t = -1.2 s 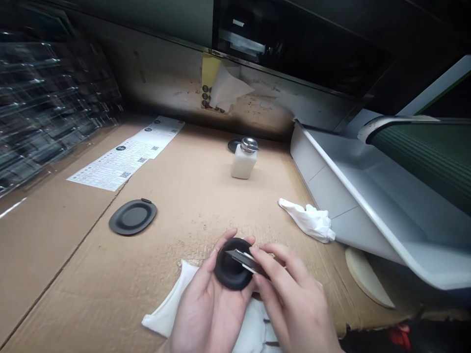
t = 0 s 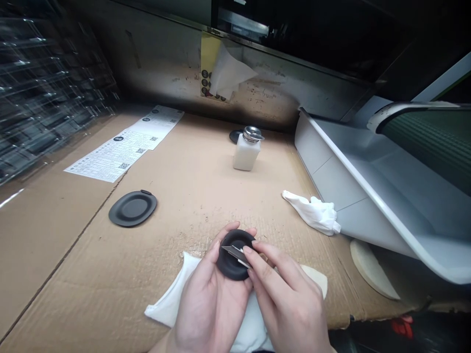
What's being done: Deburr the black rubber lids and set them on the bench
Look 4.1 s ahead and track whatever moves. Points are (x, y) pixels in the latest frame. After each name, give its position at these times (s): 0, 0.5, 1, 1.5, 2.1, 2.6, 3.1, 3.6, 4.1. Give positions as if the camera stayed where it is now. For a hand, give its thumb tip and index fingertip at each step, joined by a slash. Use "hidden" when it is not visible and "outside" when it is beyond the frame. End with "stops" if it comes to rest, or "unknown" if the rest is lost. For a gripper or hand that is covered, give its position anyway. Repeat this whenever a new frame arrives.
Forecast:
black rubber lid: (236, 254) (237, 255) (239, 258) (249, 266) (248, 265) (250, 263) (249, 261) (245, 259) (245, 267)
metal utility knife: (241, 257) (241, 257) (296, 241) (335, 253) stops
cream half-round sponge pad: (315, 281) (315, 281) (315, 281) (315, 281) (270, 303) (265, 292) (300, 261) (247, 292) (246, 248)
left hand: (225, 242)/(233, 228) (225, 242)/(236, 227) (220, 236)/(238, 226) (233, 245)/(257, 234) (229, 242)/(253, 236) (230, 240)/(251, 236) (229, 237)/(252, 235) (229, 241)/(250, 232) (225, 238)/(255, 240)
right hand: (262, 269)/(246, 251) (263, 270)/(246, 252) (303, 253)/(292, 235) (308, 280)/(298, 255) (278, 312)/(264, 300) (272, 287)/(260, 278) (300, 262)/(292, 248) (261, 301)/(247, 293) (250, 258)/(239, 249)

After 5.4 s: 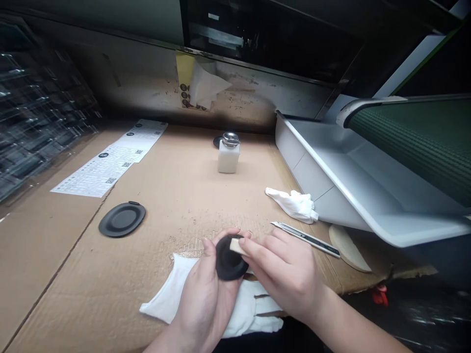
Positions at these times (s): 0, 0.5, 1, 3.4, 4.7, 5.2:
cream half-round sponge pad: (240, 246) (253, 216) (289, 248) (301, 264) (257, 271) (252, 273)
left hand: (211, 236)/(235, 231) (209, 237)/(233, 228) (200, 237)/(234, 228) unknown
right hand: (250, 255)/(238, 243) (249, 220)/(245, 206) (290, 249)/(279, 241) (296, 308)/(281, 250) (268, 268)/(256, 258) (258, 270)/(248, 262)

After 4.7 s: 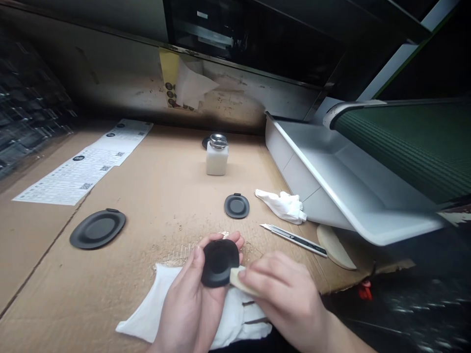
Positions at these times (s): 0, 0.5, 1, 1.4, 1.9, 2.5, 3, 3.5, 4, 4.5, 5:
black rubber lid: (219, 263) (219, 263) (218, 262) (216, 262) (221, 267) (221, 270) (215, 273) (215, 271) (218, 267) (209, 281) (218, 270)
cream half-round sponge pad: (244, 280) (239, 283) (215, 291) (210, 292) (257, 259) (276, 246) (221, 236) (212, 263) (277, 267) stops
crumpled white cloth: (283, 206) (283, 206) (283, 206) (283, 206) (283, 206) (283, 206) (283, 206) (283, 206) (262, 193) (193, 272) (247, 196)
left hand: (201, 245)/(220, 238) (201, 245)/(219, 239) (203, 246)/(220, 241) (200, 246)/(220, 234) (200, 245)/(223, 240) (193, 247)/(225, 241) (195, 248)/(223, 240) (188, 248)/(223, 239) (185, 246)/(221, 238) (193, 251)/(219, 247) (191, 247)/(224, 238)
right hand: (256, 276)/(244, 266) (246, 278)/(235, 271) (230, 297)/(215, 293) (224, 291)/(211, 287) (261, 259)/(249, 260) (259, 246)/(257, 228) (226, 239)/(219, 227) (231, 264)/(219, 254) (262, 199)/(260, 199) (203, 263)/(204, 274) (249, 204)/(250, 210)

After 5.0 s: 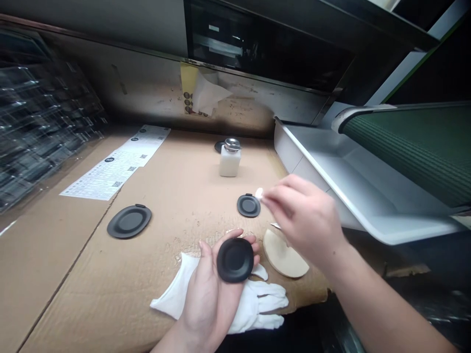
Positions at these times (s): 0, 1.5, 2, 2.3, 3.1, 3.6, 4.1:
cream half-round sponge pad: (284, 255) (223, 260) (222, 261) (226, 248) (243, 277) (269, 258) (225, 269)
crumpled white cloth: (261, 194) (300, 213) stops
right hand: (263, 200)/(263, 207) (233, 272)/(219, 258) (232, 268)/(220, 253) (232, 263)/(219, 250) (243, 275)/(234, 260) (261, 270)/(254, 255) (233, 277)/(222, 261)

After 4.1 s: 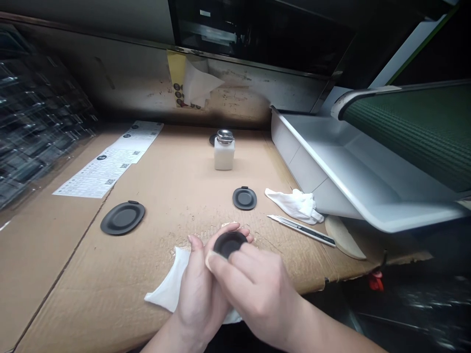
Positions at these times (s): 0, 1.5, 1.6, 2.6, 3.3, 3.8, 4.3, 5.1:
black rubber lid: (230, 248) (235, 247) (236, 250) (229, 246) (224, 249) (236, 250) (251, 258) (253, 254)
metal utility knife: (302, 229) (302, 229) (302, 229) (294, 219) (260, 245) (289, 231) (288, 253) (289, 249)
cream half-round sponge pad: (213, 262) (250, 237) (261, 215) (283, 249) stops
left hand: (200, 232)/(235, 226) (215, 231)/(234, 224) (215, 231)/(233, 223) (212, 233)/(229, 220) (208, 232)/(220, 227) (242, 259)/(239, 229) (266, 269)/(253, 236) (264, 266)/(251, 235)
right hand: (224, 269)/(213, 254) (256, 250)/(246, 234) (272, 230)/(263, 217) (291, 222)/(287, 215) (263, 249)/(258, 241) (298, 238)/(289, 228) (317, 262)/(296, 247) (319, 255)/(304, 252)

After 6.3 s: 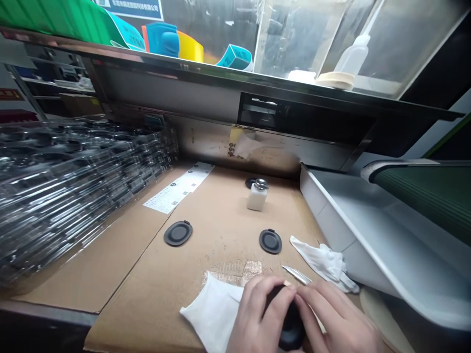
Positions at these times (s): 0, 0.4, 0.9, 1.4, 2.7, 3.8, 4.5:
black rubber lid: (287, 319) (206, 205) (206, 207) stops
black rubber lid: hidden hidden outside (464, 190) (262, 284) (262, 286) (259, 279)
crumpled white cloth: (325, 263) (325, 263) (325, 263) (325, 263) (258, 260) (302, 231) (325, 254)
left hand: (298, 346)/(295, 293) (213, 209)/(211, 197) unknown
right hand: (301, 300)/(295, 298) (345, 320)/(331, 314) outside (464, 213)/(470, 171) (264, 260)/(261, 265) (307, 233)/(310, 240) (305, 278)/(304, 277)

